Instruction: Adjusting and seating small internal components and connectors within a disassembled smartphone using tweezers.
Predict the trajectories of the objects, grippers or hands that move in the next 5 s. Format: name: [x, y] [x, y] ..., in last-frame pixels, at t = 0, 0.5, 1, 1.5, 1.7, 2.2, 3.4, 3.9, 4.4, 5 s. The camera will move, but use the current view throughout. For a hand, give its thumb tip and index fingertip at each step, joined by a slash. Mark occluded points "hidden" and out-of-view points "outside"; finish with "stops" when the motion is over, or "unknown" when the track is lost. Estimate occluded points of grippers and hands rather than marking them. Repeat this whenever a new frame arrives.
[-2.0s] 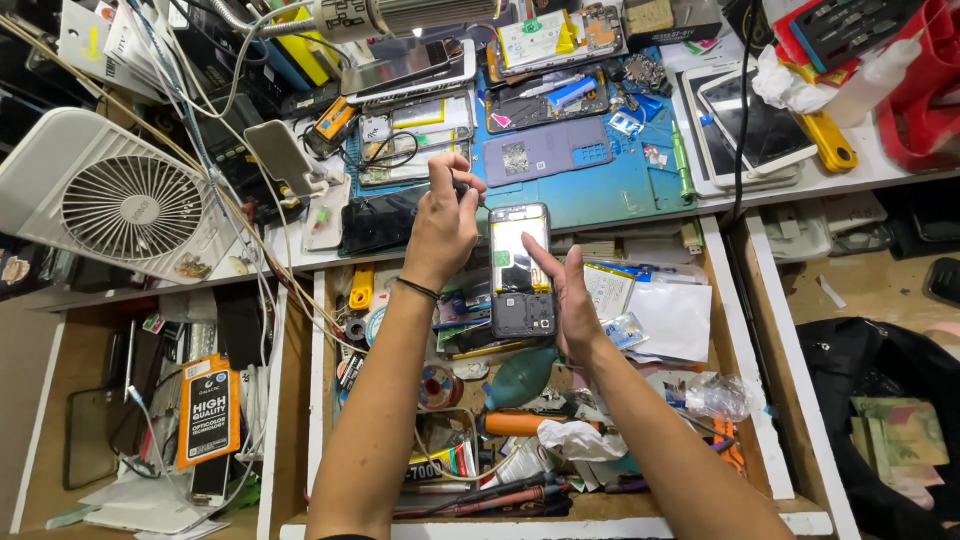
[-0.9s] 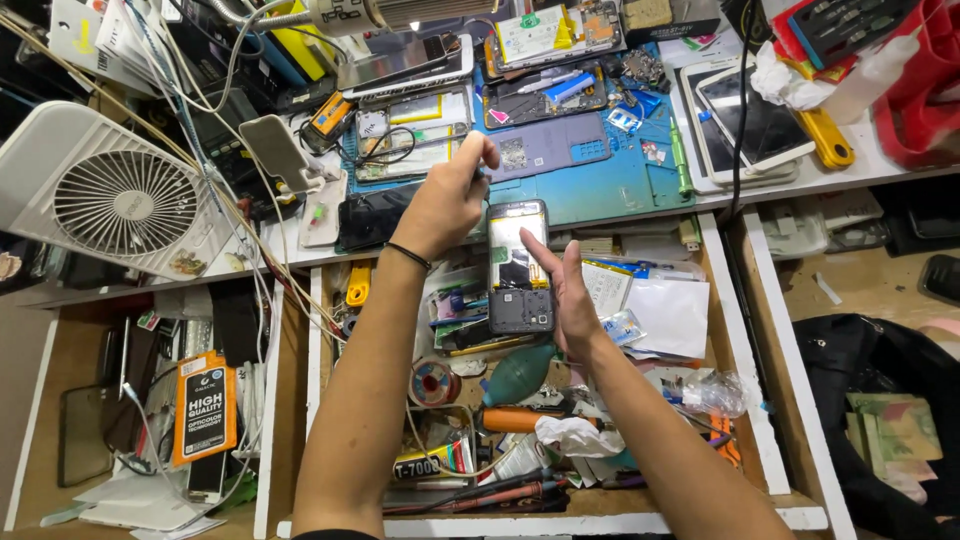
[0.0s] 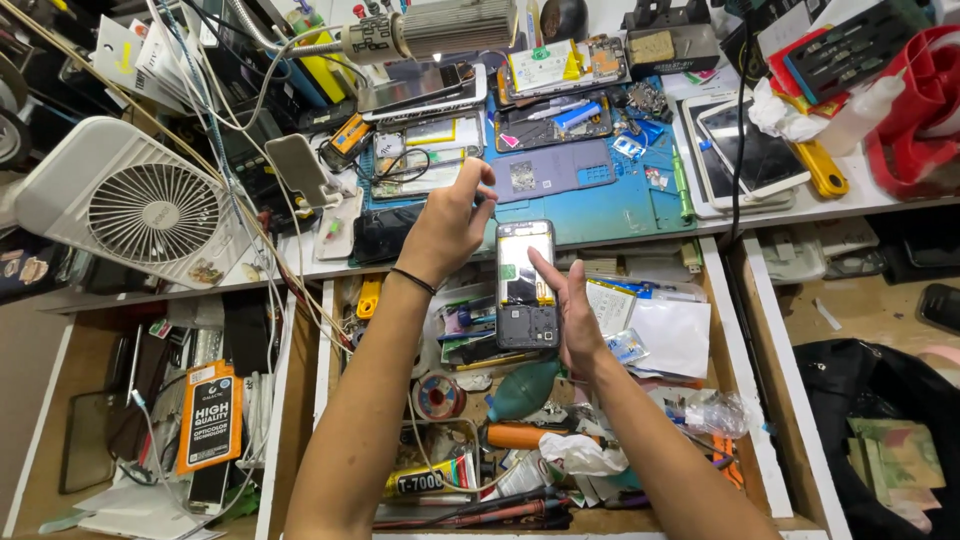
small dark precision screwdriver: [482, 195] [500, 198] [500, 188] [509, 194] [508, 195] [505, 192] [536, 199] [526, 202] [524, 190] [527, 179]
left hand: [488, 207]/[490, 186] [506, 208]/[511, 189] [522, 186]/[503, 180] [511, 204]/[520, 183] [523, 208]/[523, 177] [517, 204]/[518, 176] [535, 208]/[549, 194] [532, 203]/[545, 191] [525, 197]/[528, 181] [541, 184]/[529, 171]

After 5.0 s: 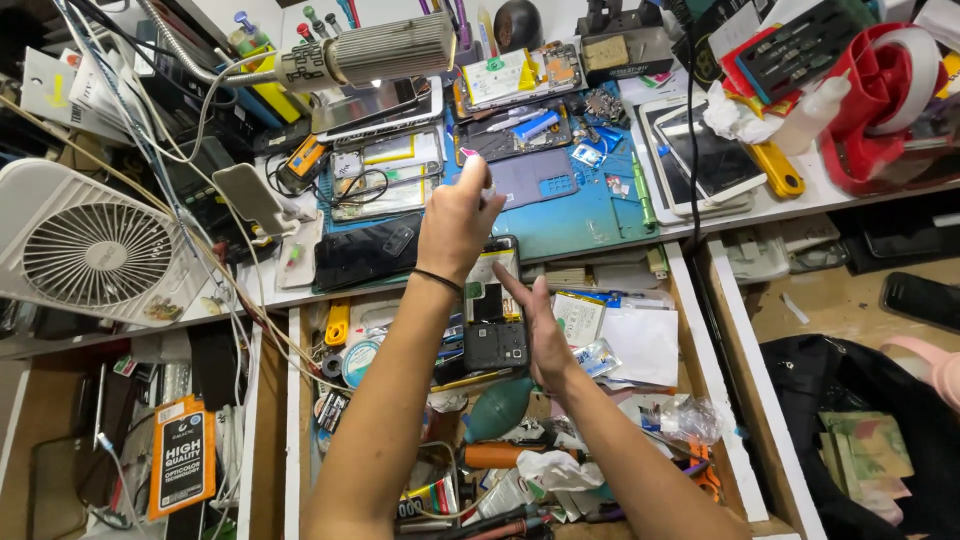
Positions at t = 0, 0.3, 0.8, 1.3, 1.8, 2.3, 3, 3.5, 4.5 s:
small dark precision screwdriver: [485, 197] [492, 208] [483, 216] [484, 205] [479, 201] [477, 202] [470, 208] stops
left hand: [499, 200]/[486, 189] [490, 218]/[507, 200] [481, 221]/[495, 202] [493, 209]/[493, 184] [496, 197]/[478, 183] [507, 197]/[476, 192] [497, 207]/[478, 197] [479, 217]/[483, 189] [480, 218]/[489, 187]

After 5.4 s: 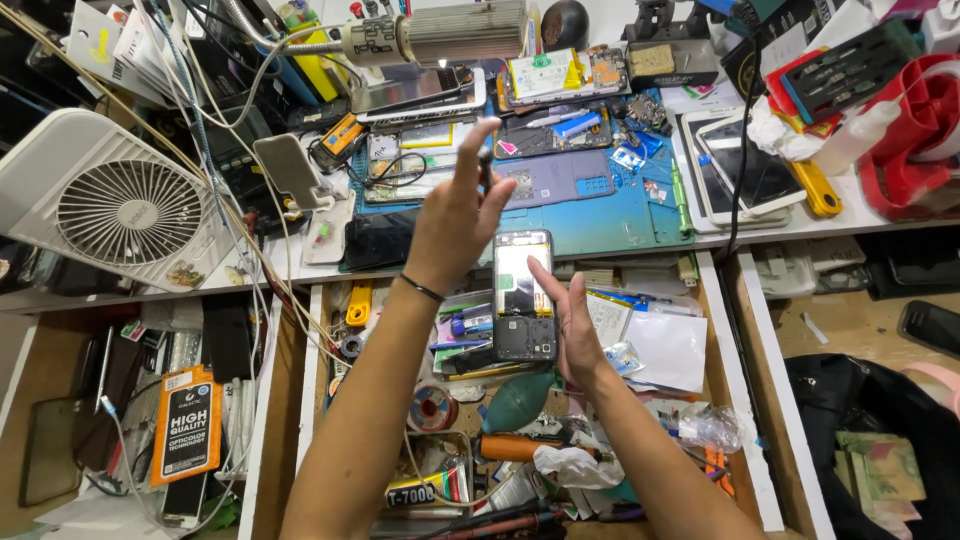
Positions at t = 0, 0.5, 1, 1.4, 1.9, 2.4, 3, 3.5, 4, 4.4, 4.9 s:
opened smartphone with exposed battery: [523, 294] [522, 293] [526, 291] [533, 288] [532, 290] [539, 289] stops
small dark precision screwdriver: [486, 171] [451, 335] [474, 336] hidden hidden hidden hidden hidden hidden hidden hidden
metal tweezers: hidden hidden hidden hidden hidden [497, 342] [458, 340] [414, 280] [484, 288] [501, 302] [515, 322]
left hand: [511, 185]/[498, 129] [440, 349]/[444, 337] [447, 344]/[463, 340] [485, 351]/[487, 356] [507, 342]/[502, 345] [488, 350]/[487, 349] [455, 359]/[452, 355] [449, 272]/[442, 283] [502, 287]/[502, 279] [526, 304]/[526, 282] [532, 320]/[540, 309]
right hand: [586, 277]/[532, 257] [585, 277]/[532, 255] [601, 279]/[541, 255] [603, 277]/[534, 249] [600, 278]/[531, 249] [608, 272]/[546, 251] [620, 265]/[554, 250] [581, 265]/[541, 256] [554, 274]/[527, 273] [556, 277]/[529, 273] [561, 276]/[531, 262]

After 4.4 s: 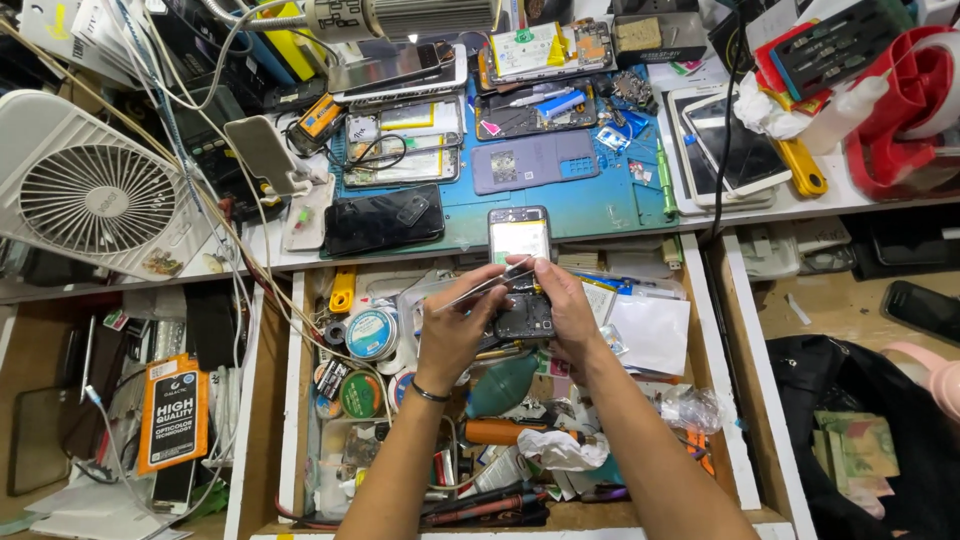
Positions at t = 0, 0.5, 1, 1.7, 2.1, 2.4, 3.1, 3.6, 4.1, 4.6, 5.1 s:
metal tweezers: [480, 288] [493, 309] [412, 287] [431, 249] [474, 203] [479, 197] [481, 196] [482, 213] [488, 216] [483, 209] [485, 206]
left hand: [506, 290]/[506, 267] [511, 306]/[518, 295] [423, 287]/[423, 268] [447, 245]/[449, 239] [494, 209]/[493, 206] [497, 202]/[496, 200] [499, 200]/[497, 198] [496, 211]/[498, 211] [503, 217]/[505, 217] [500, 211]/[499, 208] [501, 209]/[500, 208]
right hand: [537, 262]/[510, 258] [542, 261]/[513, 247] [552, 255]/[529, 233] [563, 253]/[530, 236] [569, 250]/[528, 234] stops

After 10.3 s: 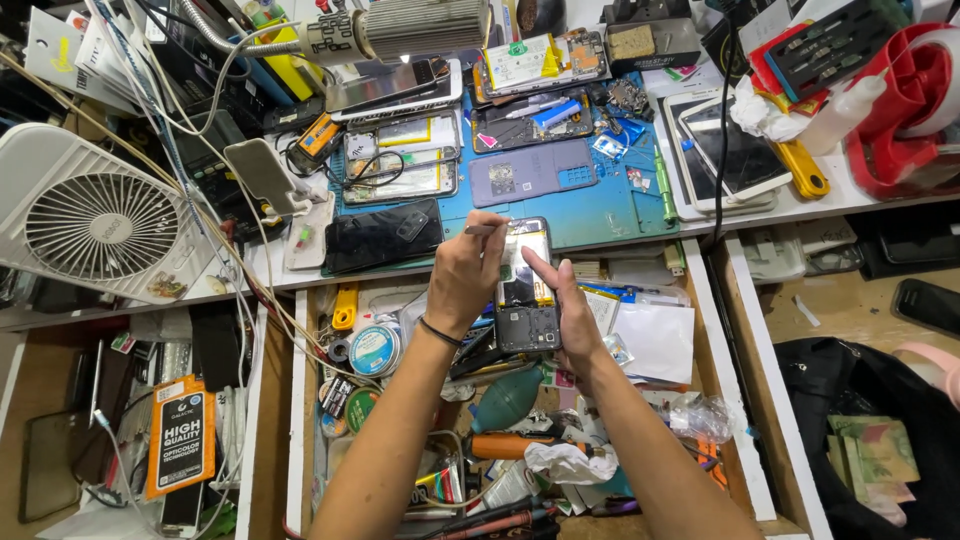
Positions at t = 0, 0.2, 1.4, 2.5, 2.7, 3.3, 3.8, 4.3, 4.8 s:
metal tweezers: [485, 229] [488, 230] [497, 238] [488, 236] [502, 246] [483, 232] [488, 216] [477, 244] [484, 253]
left hand: [503, 227]/[505, 228] [504, 229]/[506, 231] [507, 235]/[511, 237] [499, 229]/[504, 231] [511, 240]/[512, 238] [497, 225]/[502, 228] [500, 214]/[500, 220] [496, 232]/[500, 232] [502, 246]/[506, 245]

